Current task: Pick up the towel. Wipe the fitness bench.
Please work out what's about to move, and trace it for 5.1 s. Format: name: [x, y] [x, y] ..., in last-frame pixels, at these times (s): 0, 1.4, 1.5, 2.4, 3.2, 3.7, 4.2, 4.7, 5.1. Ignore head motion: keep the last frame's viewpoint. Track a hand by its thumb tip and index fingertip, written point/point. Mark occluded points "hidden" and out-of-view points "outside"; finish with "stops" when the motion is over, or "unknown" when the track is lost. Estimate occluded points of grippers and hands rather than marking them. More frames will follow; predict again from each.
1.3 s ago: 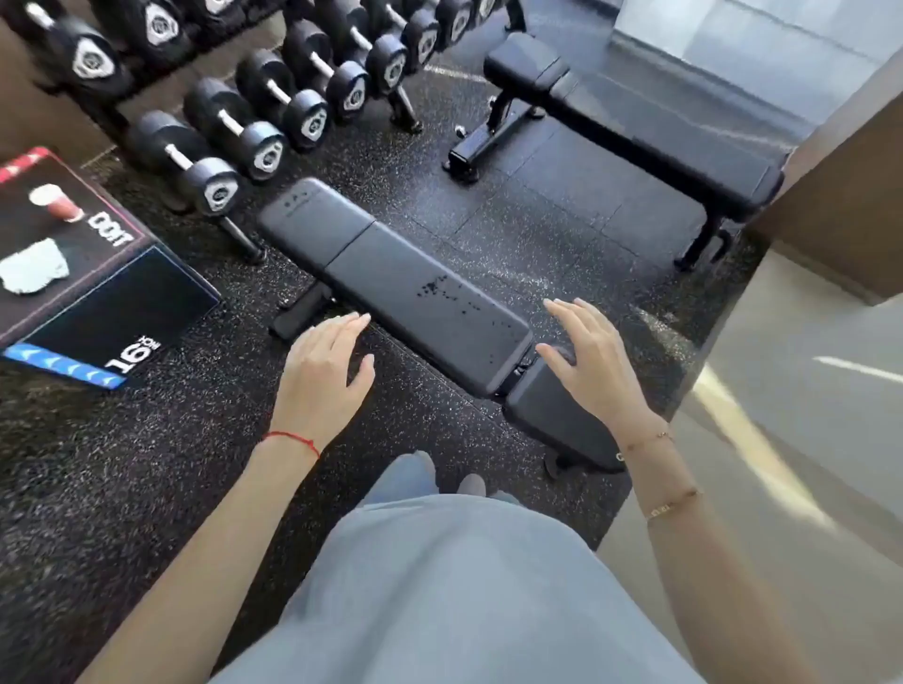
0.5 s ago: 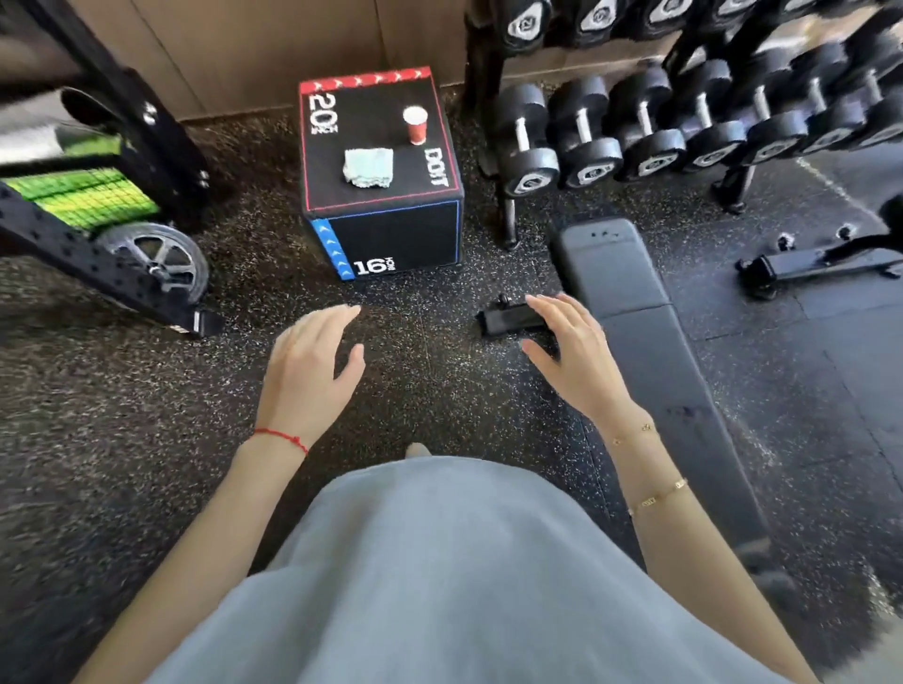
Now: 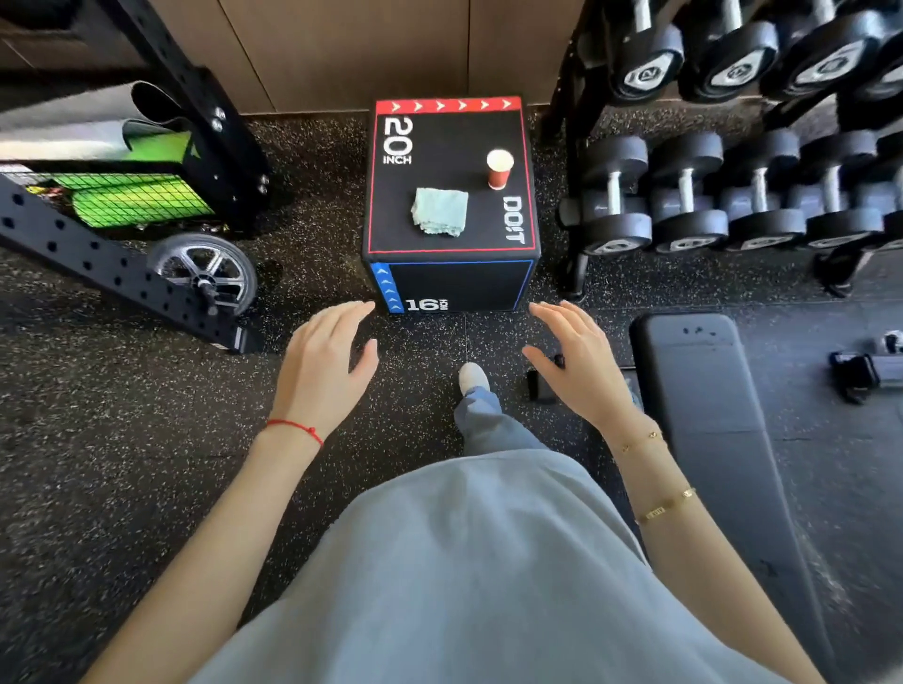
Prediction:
light green towel: [440, 212] [440, 212] [440, 212] [459, 177] [627, 259] [750, 376] [688, 388] [694, 375] [708, 357]
left hand: [367, 340]/[367, 306] [373, 168]/[375, 157] [378, 180]/[380, 169] [402, 157]/[407, 149] [546, 175]/[562, 171] [687, 290]/[703, 288] [667, 336]/[682, 326] [663, 340]/[678, 322] [659, 339]/[674, 319]
right hand: [529, 349]/[536, 308] [430, 183]/[434, 168] [430, 200]/[433, 182] [465, 175]/[465, 162] [625, 263]/[651, 250] [759, 382]/[780, 376] [683, 384]/[699, 381] [680, 372]/[694, 357] [695, 350]/[710, 336]

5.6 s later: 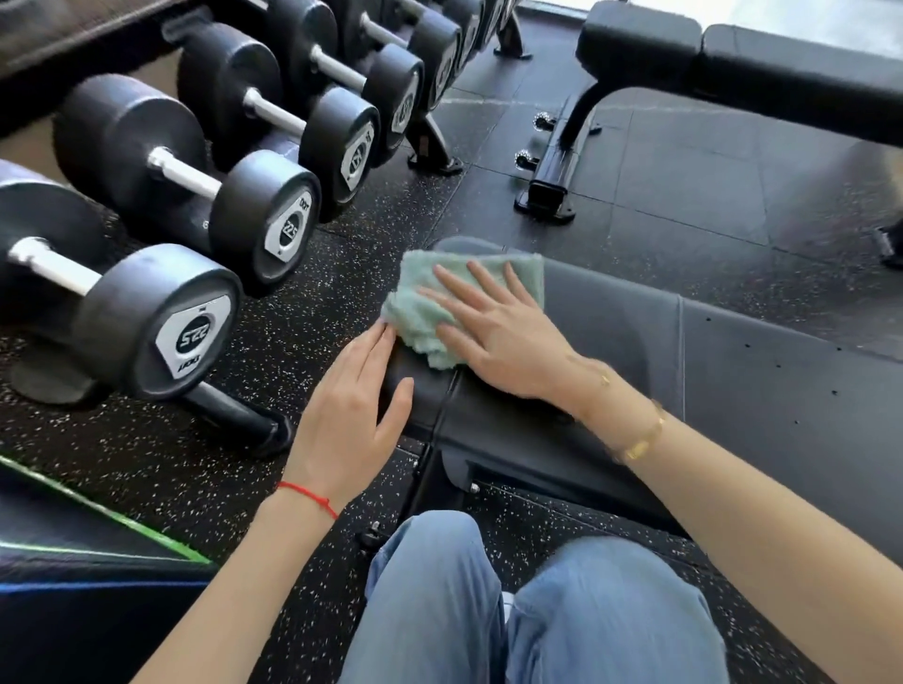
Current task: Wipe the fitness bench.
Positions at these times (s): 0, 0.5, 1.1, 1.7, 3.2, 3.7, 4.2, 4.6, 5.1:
light green towel: [463, 302] [481, 319] [558, 396] [604, 398] [569, 384] [486, 286] [481, 268] [566, 331] [651, 376]
left hand: [408, 378]/[389, 327] [405, 382]/[389, 326] [427, 344]/[422, 301] [451, 352]/[449, 309] [450, 354]/[450, 310] [416, 396]/[401, 345] [392, 419]/[383, 365] [394, 397]/[390, 356] [494, 356]/[493, 310]
right hand: [442, 321]/[422, 280] [466, 341]/[446, 295] [548, 421]/[521, 367] [598, 421]/[575, 365] [551, 403]/[531, 350] [457, 302]/[447, 265] [455, 276]/[447, 241] [557, 344]/[543, 297] [642, 388]/[629, 340]

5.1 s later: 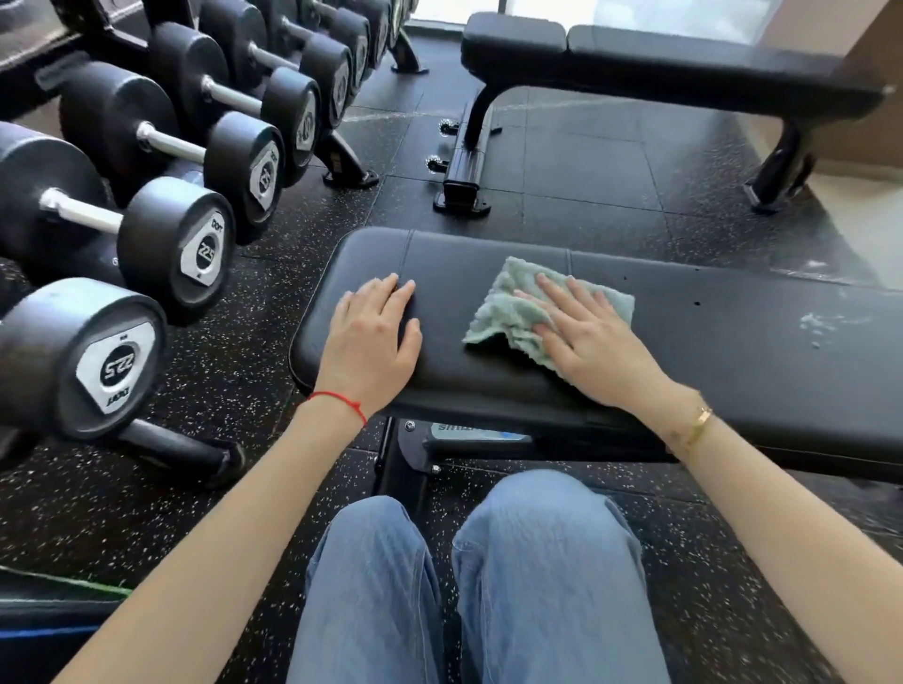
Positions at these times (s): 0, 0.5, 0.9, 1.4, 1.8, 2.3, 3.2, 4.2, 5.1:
light green towel: [546, 312] [548, 334] [527, 294] [530, 265] [533, 279] [596, 343] [616, 339] [645, 298] [729, 304]
left hand: [410, 320]/[404, 281] [410, 325]/[404, 284] [411, 326]/[404, 286] [412, 324]/[404, 286] [411, 325]/[404, 286] [408, 325]/[408, 294] [500, 338]/[499, 301] [559, 341]/[539, 304] [563, 342]/[539, 304]
right hand: [540, 322]/[525, 286] [544, 353]/[520, 312] [507, 309]/[494, 270] [503, 273]/[499, 241] [514, 285]/[503, 251] [587, 355]/[575, 311] [594, 352]/[578, 308] [627, 315]/[607, 279] [716, 311]/[698, 275]

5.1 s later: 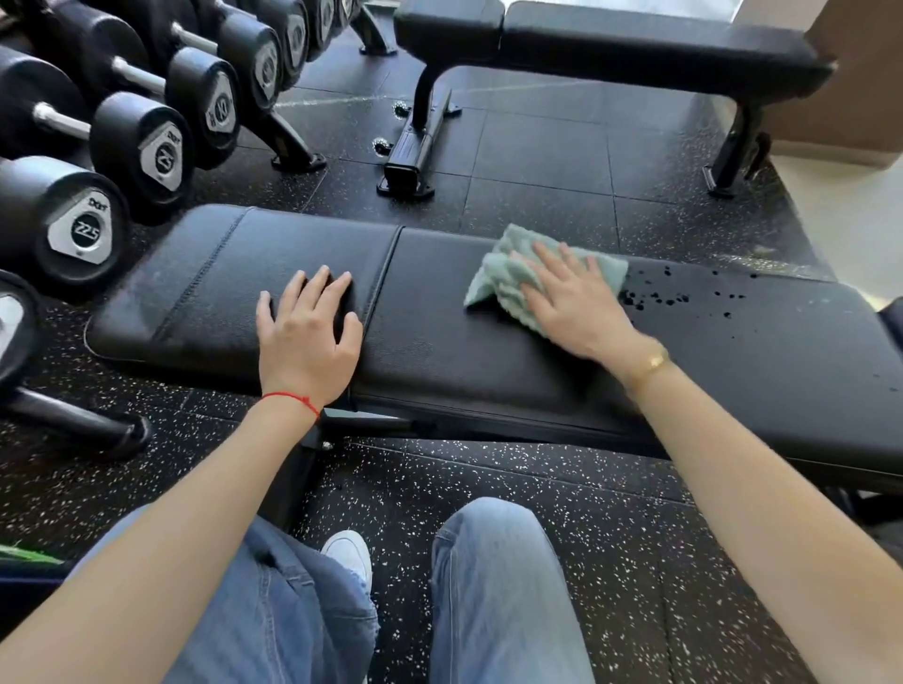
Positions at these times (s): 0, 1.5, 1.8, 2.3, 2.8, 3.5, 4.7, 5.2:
light green towel: [542, 279] [503, 351] [490, 266] [513, 266] [543, 281] [502, 265] [376, 285] [422, 261]
left hand: [349, 313]/[342, 276] [350, 314]/[342, 278] [350, 314]/[342, 278] [351, 313]/[344, 277] [350, 314]/[344, 278] [351, 314]/[343, 277] [286, 301]/[282, 265] [287, 301]/[281, 268]
right hand: [524, 285]/[518, 250] [493, 372]/[466, 328] [459, 278]/[452, 243] [485, 270]/[478, 236] [526, 287]/[515, 252] [474, 275]/[468, 243] [349, 302]/[330, 271] [396, 276]/[385, 240]

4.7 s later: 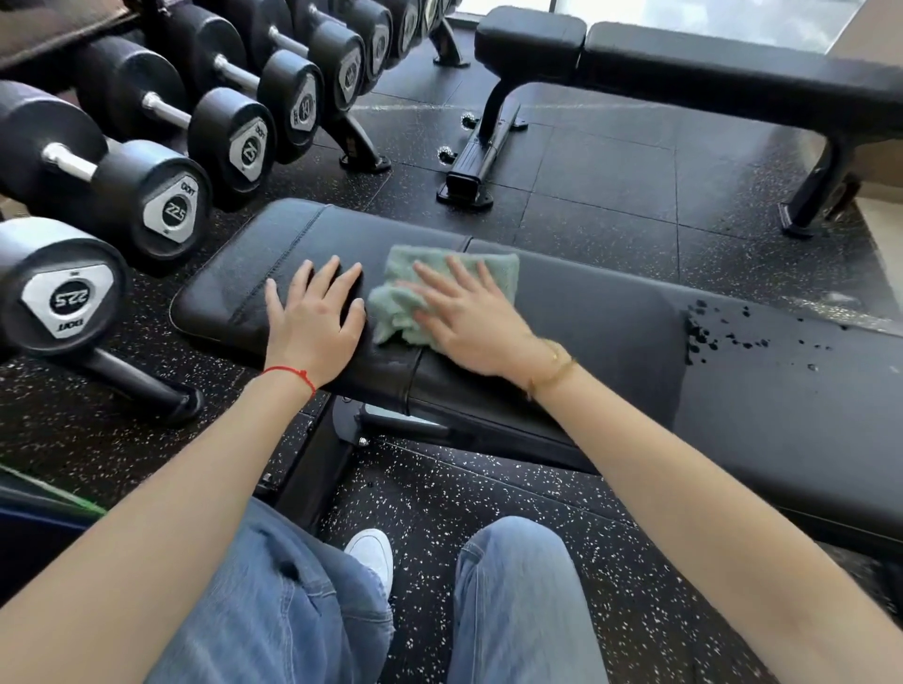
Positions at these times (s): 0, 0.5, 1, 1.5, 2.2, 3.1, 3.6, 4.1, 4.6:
light green towel: [443, 293] [489, 274] [592, 290] [640, 301] [600, 293] [619, 379] [598, 387] [601, 393] [560, 317]
left hand: [354, 299]/[354, 264] [356, 299]/[353, 267] [434, 322]/[432, 285] stops
right hand: [415, 307]/[400, 275] [463, 287]/[456, 250] [567, 289]/[567, 256] [616, 299]/[613, 267] [568, 300]/[567, 266] [604, 396]/[587, 348] [578, 408]/[557, 358] [578, 414]/[556, 364] [532, 331]/[525, 289]

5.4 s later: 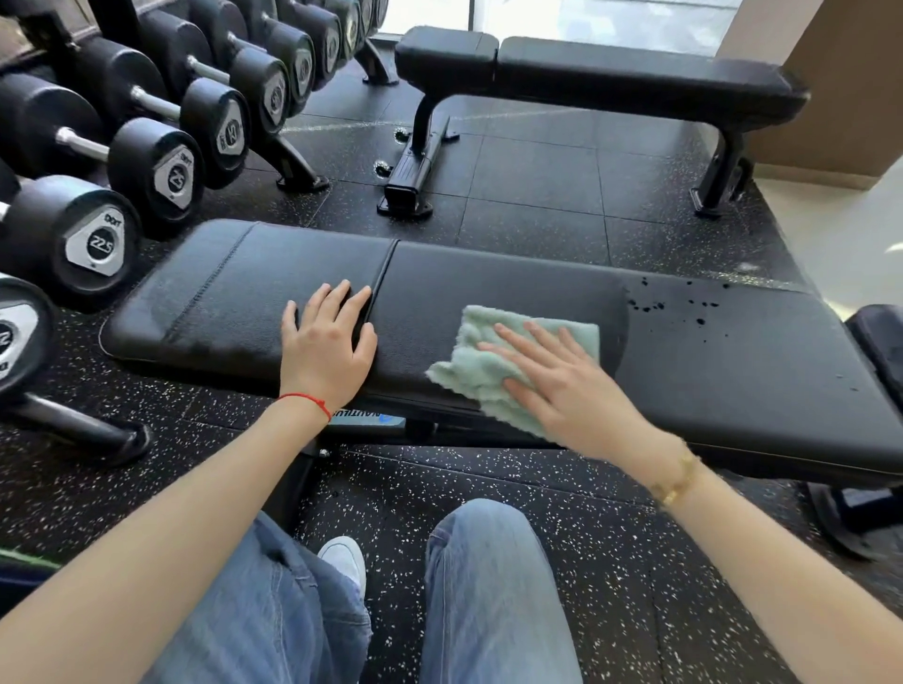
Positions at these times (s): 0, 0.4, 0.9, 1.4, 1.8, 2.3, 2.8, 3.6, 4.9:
light green towel: [516, 362] [473, 307] [538, 277] [604, 298] [611, 383] [550, 348] [557, 300] [568, 375] [534, 344]
left hand: [363, 323]/[361, 289] [365, 324]/[362, 289] [364, 323]/[363, 287] [438, 338]/[435, 298] [439, 340]/[433, 303] [438, 341]/[433, 305] [438, 342]/[431, 305] [438, 342]/[432, 304] [371, 324]/[365, 292]
right hand: [507, 380]/[484, 338] [450, 322]/[438, 286] [507, 283]/[508, 256] [586, 300]/[586, 272] [589, 404]/[569, 357] [528, 365]/[513, 326] [532, 313]/[528, 279] [552, 393]/[529, 350] [520, 355]/[508, 314]

